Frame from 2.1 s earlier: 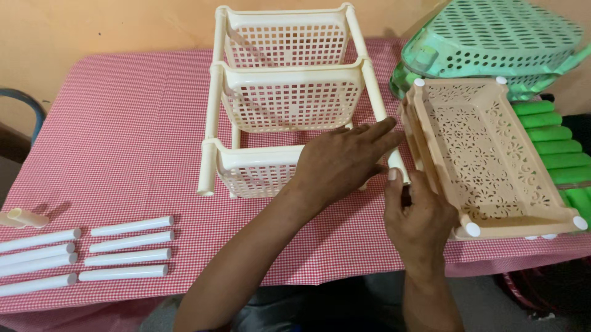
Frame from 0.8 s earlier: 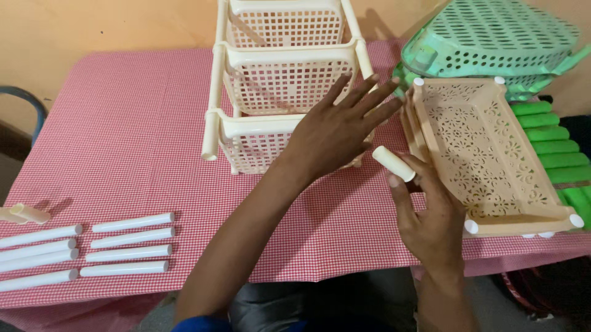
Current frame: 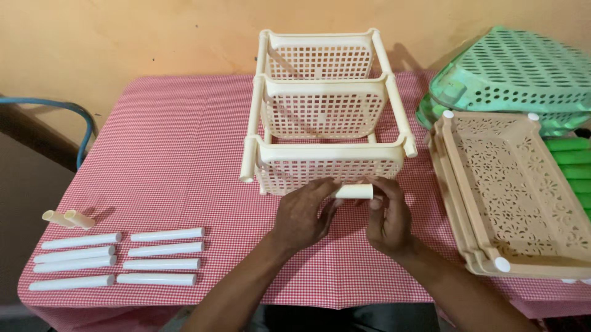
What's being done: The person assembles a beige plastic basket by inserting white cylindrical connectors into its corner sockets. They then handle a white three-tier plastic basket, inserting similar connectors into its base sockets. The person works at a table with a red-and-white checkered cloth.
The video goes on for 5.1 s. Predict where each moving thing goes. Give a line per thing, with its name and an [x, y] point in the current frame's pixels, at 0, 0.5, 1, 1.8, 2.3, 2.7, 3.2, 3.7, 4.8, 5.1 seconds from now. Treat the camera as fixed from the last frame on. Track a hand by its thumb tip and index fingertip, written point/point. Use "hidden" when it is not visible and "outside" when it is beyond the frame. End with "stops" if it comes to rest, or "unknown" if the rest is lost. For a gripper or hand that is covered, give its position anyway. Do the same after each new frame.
left hand: [343, 199]/[336, 181] [337, 200]/[334, 182] [336, 201]/[334, 183] [337, 198]/[346, 183] [337, 198]/[344, 183] [336, 198]/[345, 183] [343, 212]/[333, 186] [349, 211]/[347, 190] [339, 203]/[333, 183] [345, 207]/[340, 188]
right hand: [370, 199]/[370, 178] [364, 204]/[370, 183] [366, 206]/[369, 189] [372, 199]/[375, 182] [372, 202]/[375, 184] [371, 203]/[374, 186] [353, 209]/[360, 193] [360, 204]/[363, 190] [369, 199]/[372, 188] [365, 205]/[372, 191]

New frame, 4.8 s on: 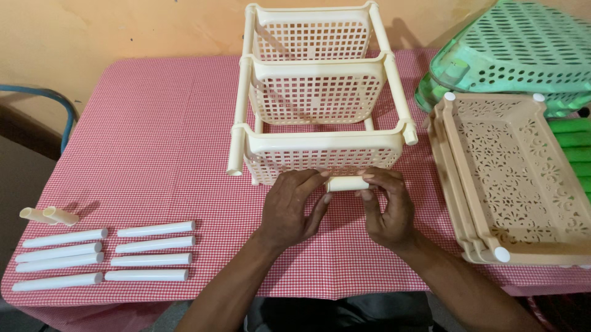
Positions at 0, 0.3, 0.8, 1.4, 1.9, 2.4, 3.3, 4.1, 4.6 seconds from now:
left hand: [332, 194]/[325, 173] [339, 198]/[333, 178] [340, 202]/[333, 180] [339, 199]/[335, 189] [343, 203]/[337, 169] [338, 200]/[333, 176] [347, 214]/[334, 166] [340, 204]/[333, 171] [337, 202]/[329, 176]
right hand: [364, 189]/[367, 177] [359, 195]/[367, 181] [345, 199]/[352, 180] [345, 201]/[349, 171] [343, 205]/[355, 169] [338, 208]/[345, 180] [345, 199]/[364, 158] [350, 203]/[349, 174] [354, 196]/[354, 178]

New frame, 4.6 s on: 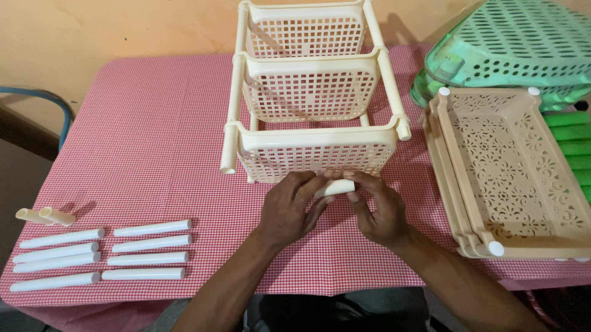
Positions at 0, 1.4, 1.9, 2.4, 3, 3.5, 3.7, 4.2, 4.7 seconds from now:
left hand: [333, 199]/[325, 173] [324, 200]/[316, 186] [323, 199]/[317, 183] [326, 200]/[314, 181] [339, 215]/[339, 189] [340, 216]/[337, 186] [337, 210]/[332, 182] [340, 208]/[331, 176] [339, 202]/[332, 177]
right hand: [349, 192]/[349, 174] [351, 203]/[354, 186] [352, 198]/[355, 184] [336, 198]/[340, 183] [342, 196]/[346, 178] [347, 195]/[350, 175] [340, 200]/[350, 175] [343, 196]/[356, 173] [348, 198]/[355, 177]

